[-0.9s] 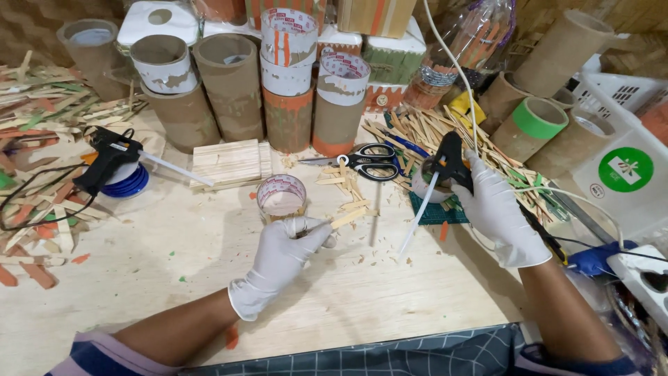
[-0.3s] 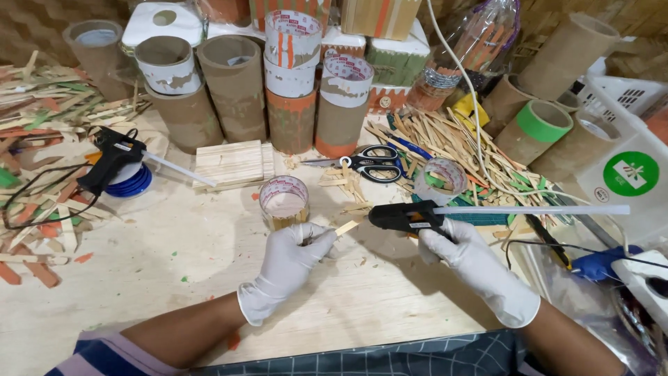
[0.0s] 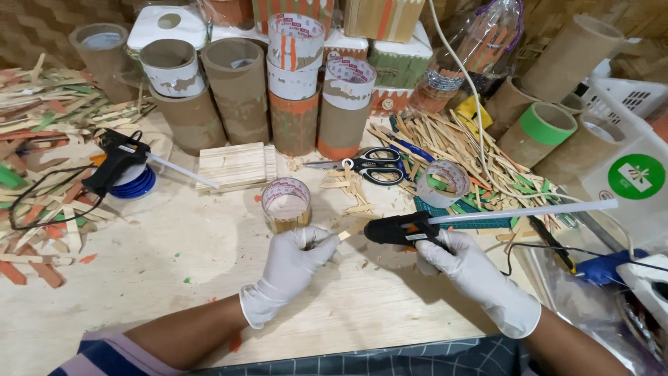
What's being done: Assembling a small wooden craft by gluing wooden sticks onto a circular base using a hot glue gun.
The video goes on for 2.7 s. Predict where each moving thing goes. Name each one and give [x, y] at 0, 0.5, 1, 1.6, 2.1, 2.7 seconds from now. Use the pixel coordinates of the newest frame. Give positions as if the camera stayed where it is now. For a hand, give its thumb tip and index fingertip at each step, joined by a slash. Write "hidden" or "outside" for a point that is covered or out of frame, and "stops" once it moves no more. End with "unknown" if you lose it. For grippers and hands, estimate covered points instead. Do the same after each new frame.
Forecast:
left hand: [342, 239]/[342, 243] [339, 242]/[340, 244] [339, 244]/[339, 248] [338, 248]/[339, 251] [338, 248]/[338, 252] [334, 244]/[336, 259]

